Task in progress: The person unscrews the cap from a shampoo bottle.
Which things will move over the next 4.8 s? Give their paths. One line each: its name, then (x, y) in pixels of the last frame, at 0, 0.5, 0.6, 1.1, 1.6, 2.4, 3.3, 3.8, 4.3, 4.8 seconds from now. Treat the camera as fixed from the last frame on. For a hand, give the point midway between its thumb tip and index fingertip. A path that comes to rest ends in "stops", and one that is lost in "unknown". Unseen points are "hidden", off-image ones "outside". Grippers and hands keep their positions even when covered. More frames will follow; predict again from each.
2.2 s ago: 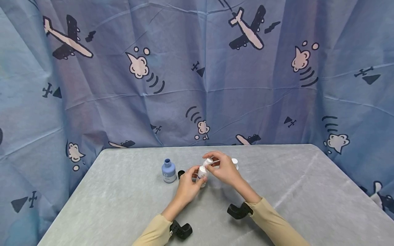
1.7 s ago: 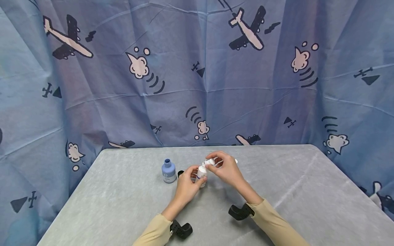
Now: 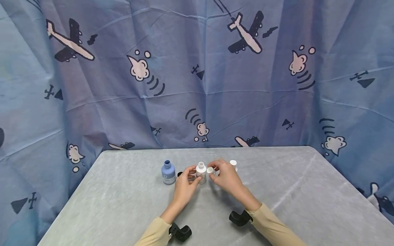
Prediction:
white screw cap: (233, 163) (233, 163) (233, 163) (233, 163) (233, 163) (233, 163) (233, 163) (233, 165) (237, 164) (241, 165)
left hand: (205, 171) (202, 173) (202, 173) (204, 174) (212, 177) (233, 174) (238, 169) (239, 171) (241, 171) (245, 171)
right hand: (216, 170) (216, 175) (216, 176) (217, 176) (225, 177) (248, 166) (246, 164) stops

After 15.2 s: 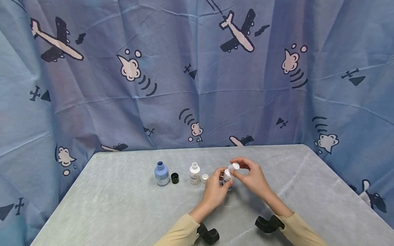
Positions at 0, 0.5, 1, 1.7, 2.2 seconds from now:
white screw cap: (235, 167) (239, 167) (241, 168) (242, 176) (241, 178)
left hand: (237, 174) (236, 172) (237, 171) (234, 173) (228, 178)
right hand: (237, 166) (241, 166) (244, 167) (246, 175) (244, 178)

